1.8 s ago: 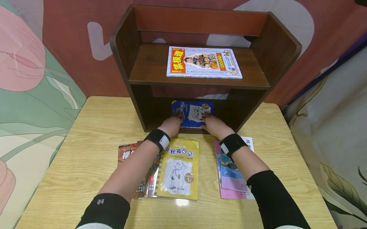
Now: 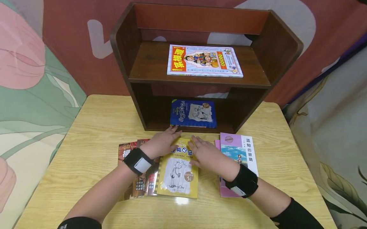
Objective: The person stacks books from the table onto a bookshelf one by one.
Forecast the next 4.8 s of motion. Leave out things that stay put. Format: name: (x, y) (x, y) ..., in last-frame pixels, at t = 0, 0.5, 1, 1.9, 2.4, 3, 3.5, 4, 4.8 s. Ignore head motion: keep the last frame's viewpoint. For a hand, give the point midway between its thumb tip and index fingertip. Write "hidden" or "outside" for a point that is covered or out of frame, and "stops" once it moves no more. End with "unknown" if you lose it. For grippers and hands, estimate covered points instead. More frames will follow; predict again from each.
yellow diary book: (178, 167) (178, 167) (178, 166) (187, 165) (190, 163) (191, 162) (194, 157) (194, 153) (190, 150)
left hand: (182, 139) (181, 148) (180, 148) (175, 149) (175, 148) (178, 147) (179, 149) (182, 150) (185, 152)
right hand: (190, 153) (179, 182) (173, 189) (184, 181) (187, 177) (193, 174) (199, 166) (209, 160) (210, 153)

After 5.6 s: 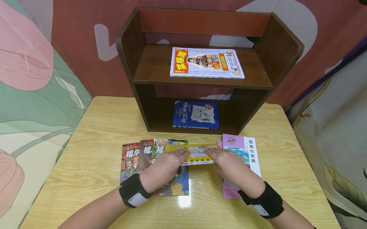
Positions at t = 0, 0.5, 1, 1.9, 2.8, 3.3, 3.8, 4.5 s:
yellow diary book: (193, 154) (192, 151) (194, 138) (196, 124) (196, 129) (195, 124) (195, 118) (195, 113)
left hand: (185, 158) (185, 153) (187, 140) (189, 126) (188, 139) (188, 134) (188, 127) (189, 122)
right hand: (211, 156) (212, 153) (214, 140) (213, 128) (209, 141) (209, 136) (208, 130) (208, 123)

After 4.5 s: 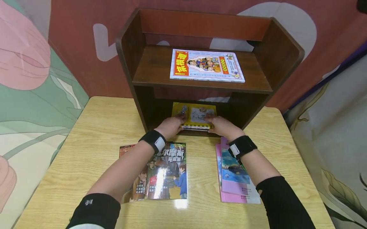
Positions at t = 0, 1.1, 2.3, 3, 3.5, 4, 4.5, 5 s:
left hand: (187, 124) (188, 124) (187, 123) (185, 136) (172, 154) (159, 165) (159, 166) (156, 164)
right hand: (207, 126) (207, 125) (207, 124) (203, 135) (191, 154) (173, 180) (164, 187) (164, 188)

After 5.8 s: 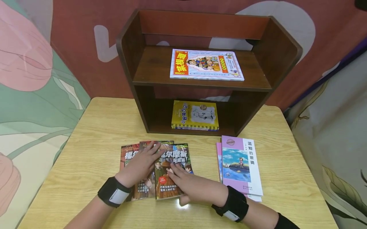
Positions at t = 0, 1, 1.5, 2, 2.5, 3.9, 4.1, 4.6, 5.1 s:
dark green and blue Sherlock Holmes comic book: (174, 170) (182, 167) (184, 159) (183, 157) (181, 157) (195, 122) (197, 121) (195, 128) (194, 131)
left hand: (161, 157) (167, 159) (169, 156) (170, 155) (171, 156) (183, 127) (187, 126) (186, 132) (185, 139)
right hand: (175, 187) (189, 175) (193, 172) (194, 170) (197, 160) (209, 125) (211, 125) (210, 132) (205, 142)

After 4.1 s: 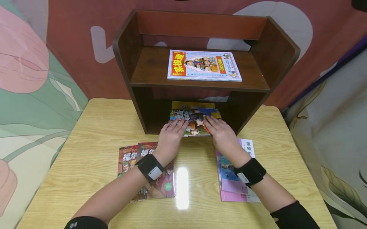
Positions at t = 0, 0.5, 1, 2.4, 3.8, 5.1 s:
dark green and blue Sherlock Holmes comic book: (195, 122) (193, 128) (192, 132) (194, 118) (194, 115) (193, 115)
left hand: (185, 127) (184, 132) (183, 140) (184, 127) (186, 122) (182, 144)
right hand: (209, 125) (209, 133) (204, 143) (204, 128) (203, 122) (194, 140)

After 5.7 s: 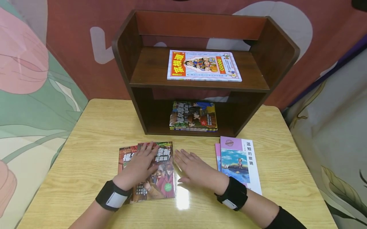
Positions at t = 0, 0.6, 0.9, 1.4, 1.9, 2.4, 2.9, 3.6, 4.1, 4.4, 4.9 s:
maroon Sherlock Holmes comic book with green sticker: (155, 170) (155, 171) (157, 170) (174, 165) (181, 162) (181, 162) (181, 162) (181, 162) (180, 160) stops
left hand: (160, 156) (149, 159) (150, 160) (159, 171) (166, 177) (166, 170) (167, 163) (170, 165) (170, 164) (172, 165) (173, 157)
right hand: (177, 170) (167, 190) (170, 183) (182, 169) (185, 179) (185, 177) (186, 177) (190, 176) (197, 163) (199, 160) (201, 156)

